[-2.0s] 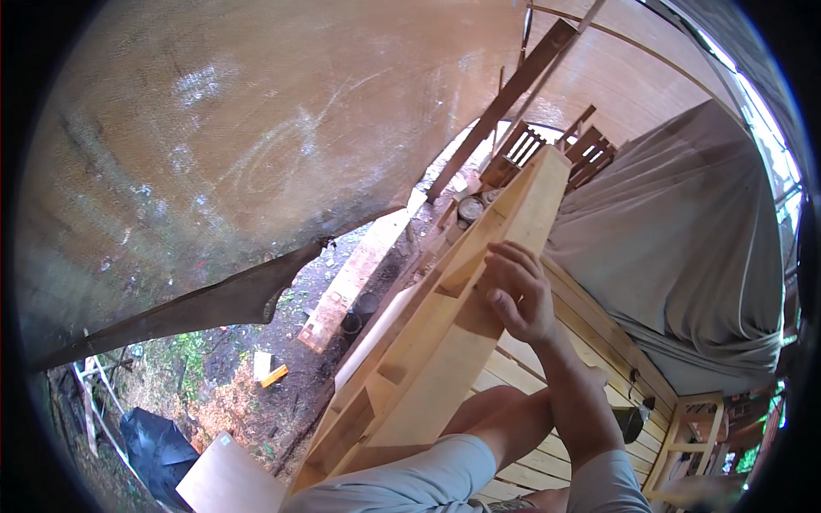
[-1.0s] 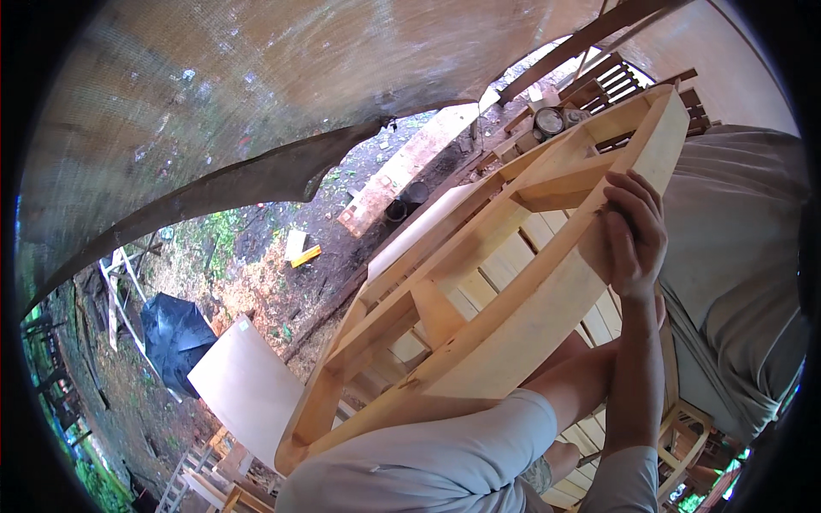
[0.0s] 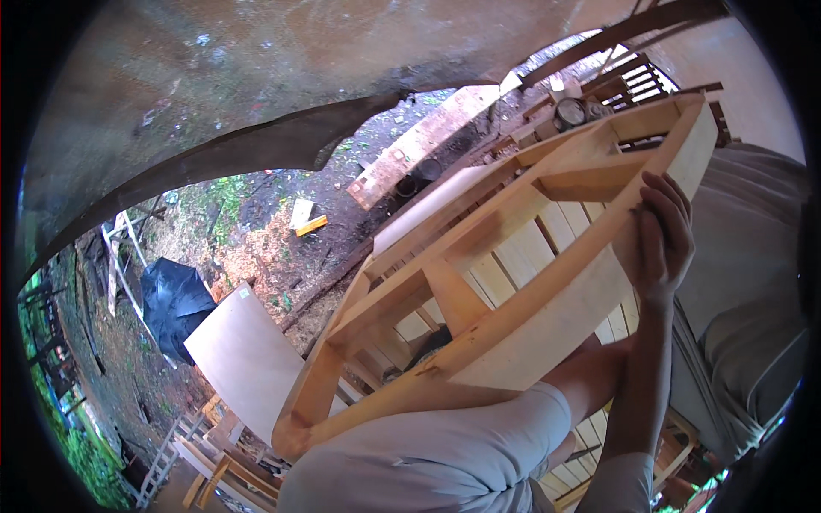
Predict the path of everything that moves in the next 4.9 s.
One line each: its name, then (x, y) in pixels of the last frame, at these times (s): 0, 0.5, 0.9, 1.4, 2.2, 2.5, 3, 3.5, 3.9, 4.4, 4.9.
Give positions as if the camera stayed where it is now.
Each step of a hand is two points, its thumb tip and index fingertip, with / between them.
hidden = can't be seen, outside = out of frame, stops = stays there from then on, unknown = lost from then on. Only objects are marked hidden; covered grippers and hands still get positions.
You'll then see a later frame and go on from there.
yellow and black tape measure: (654, 359) (654, 359) (654, 359) (654, 359) (654, 359) (654, 359) (654, 359) (646, 352) (661, 306) (586, 229) (593, 235)
left hand: (642, 314)/(644, 313) (633, 309)/(636, 307) (611, 309)/(614, 305) (587, 341)/(590, 335) (592, 361)/(593, 339) (596, 363)/(591, 346) (622, 346)/(619, 334) (642, 348)/(646, 338) (648, 295)/(652, 283) (576, 222)/(566, 206) (580, 226)/(580, 210)
right hand: (647, 216)/(644, 189) (676, 313)/(679, 303) (597, 468)/(600, 465) (473, 436)/(471, 438) (536, 413)/(518, 437) (541, 411)/(525, 431) (552, 400)/(536, 419) (552, 398)/(538, 420) (551, 403)/(537, 423) (549, 406)/(539, 424) (554, 409)/(542, 426)

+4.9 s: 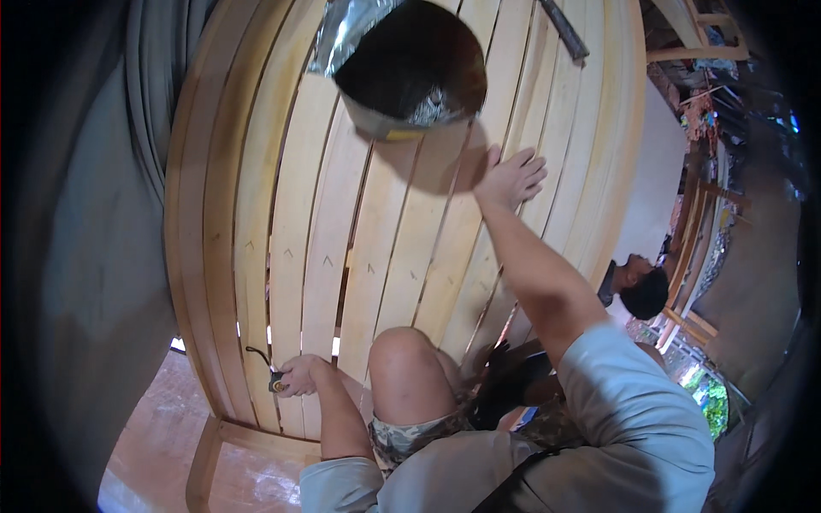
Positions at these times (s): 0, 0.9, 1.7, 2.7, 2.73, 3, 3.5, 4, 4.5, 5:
yellow and black tape measure: (277, 382) (276, 370) (493, 383) (486, 379) (486, 380) (486, 383) (483, 384) (479, 385) (478, 373) (482, 367)
left hand: (277, 365)/(274, 386) (272, 346)/(265, 366) (482, 394)/(476, 370) outside outside outside outside outside (244, 287)/(219, 281) (272, 279)/(266, 271)
right hand: (495, 147)/(534, 151) (521, 270)/(523, 244) (482, 366)/(472, 348) (465, 363)/(462, 345) (465, 364)/(462, 346) (465, 368)/(463, 349) (464, 385)/(471, 359) (462, 392)/(468, 362) (474, 361)/(457, 342) (474, 359)/(453, 337)

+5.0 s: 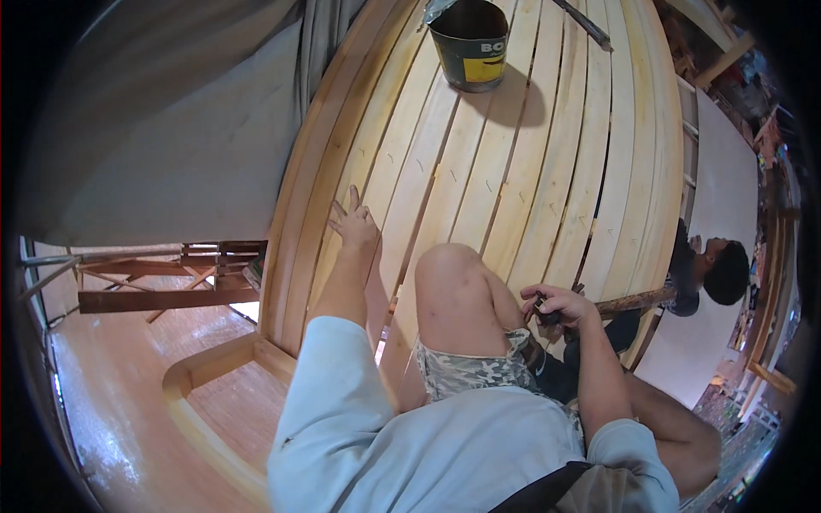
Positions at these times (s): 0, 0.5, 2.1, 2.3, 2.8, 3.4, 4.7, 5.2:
yellow and black tape measure: (548, 314) (546, 314) (554, 310) (539, 288) (502, 257) (532, 266) (607, 267) (607, 249)
left hand: (364, 212)/(360, 211) (374, 201)/(345, 189) (381, 222)/(356, 217) (383, 230)/(356, 226) (359, 206)/(350, 206) (542, 250)/(541, 236) (379, 178)/(374, 182) (366, 186)/(347, 183)
right hand: (540, 308)/(522, 294) (540, 310)/(522, 294) (546, 301)/(529, 291) (534, 283)/(511, 262) (490, 240)/(484, 226) (526, 288)/(531, 246) (598, 259)/(599, 256) (603, 243)/(603, 240)

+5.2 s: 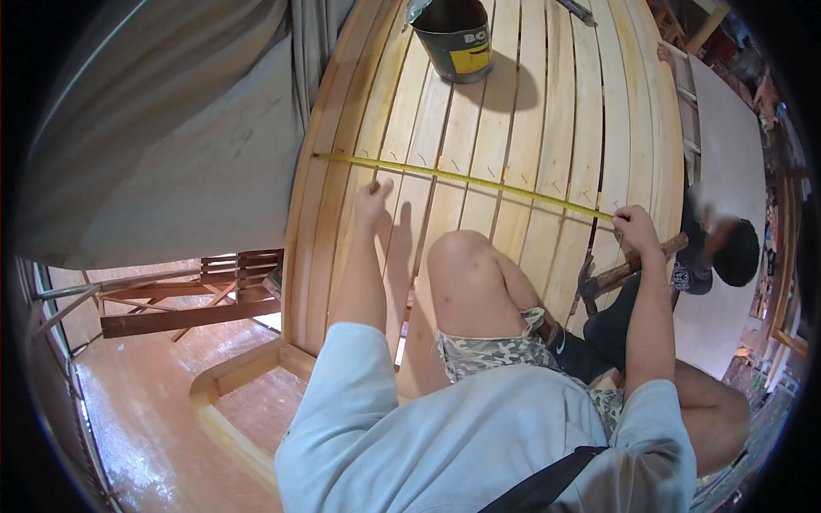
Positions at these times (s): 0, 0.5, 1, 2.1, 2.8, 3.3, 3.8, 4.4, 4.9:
yellow and black tape measure: (621, 227) (617, 215) (625, 216) (625, 213) (616, 207) stops
left hand: (384, 183)/(366, 182) (373, 317)/(368, 324) (375, 321)/(373, 329) (374, 317)/(367, 322) (458, 333)/(435, 327) (472, 334)/(443, 326) (476, 335)/(446, 328) stops

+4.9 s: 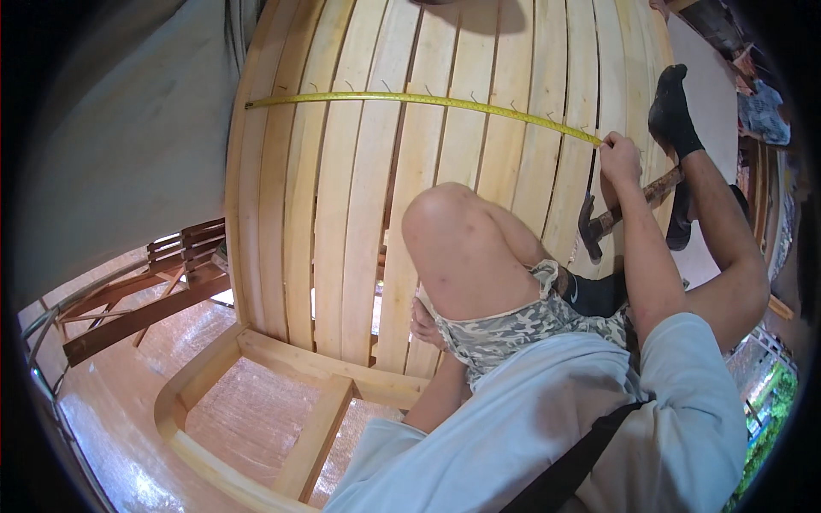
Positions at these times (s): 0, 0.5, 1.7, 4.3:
yellow and black tape measure: (608, 145) (608, 148) (607, 144) (572, 174)
left hand: (462, 296)/(426, 290) (459, 295)/(423, 291) (461, 295)/(423, 292) (447, 293)/(410, 294)
right hand: (604, 145)/(605, 144) (602, 145)/(604, 144) (601, 143)/(604, 141) (560, 170)/(561, 167)

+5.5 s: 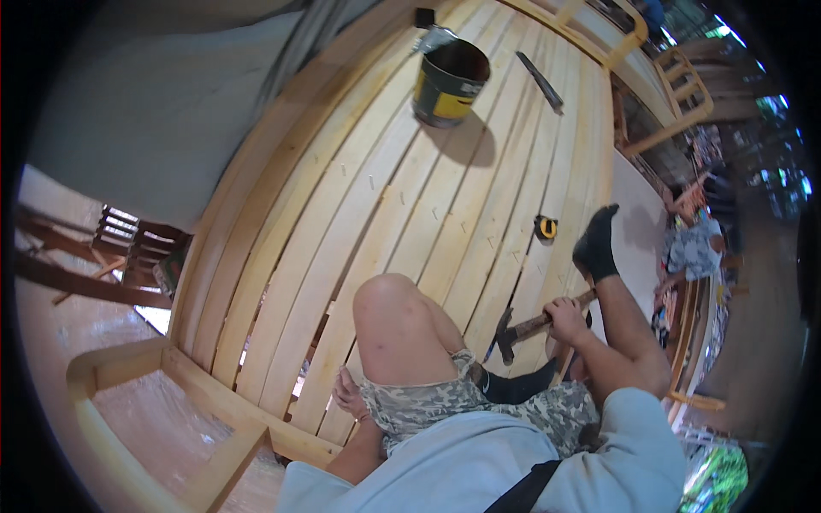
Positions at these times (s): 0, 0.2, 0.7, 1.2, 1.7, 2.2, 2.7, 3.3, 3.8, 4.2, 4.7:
claw hammer with wooden handle: (541, 322) (535, 334) (514, 243) (472, 245) (512, 247) (481, 254) (461, 251) (453, 283) (483, 295) stops
left hand: (375, 375)/(346, 366) (373, 374)/(343, 367) (378, 375)/(344, 365) (378, 377)/(347, 365) (379, 378)/(348, 366) (376, 376)/(341, 366) (369, 374)/(335, 365) (332, 368)/(314, 363) (254, 362)/(256, 373) (257, 366)/(265, 376) (258, 359)/(247, 379)
right hand: (550, 323)/(545, 313) (550, 341)/(551, 333) (512, 313)/(512, 303) (470, 290)/(475, 291) (495, 294)/(485, 293) (474, 284)/(475, 287) (473, 279)/(475, 290) (487, 319)/(497, 304) (541, 221)/(552, 215) (527, 228)/(538, 221) (519, 238)/(539, 227)

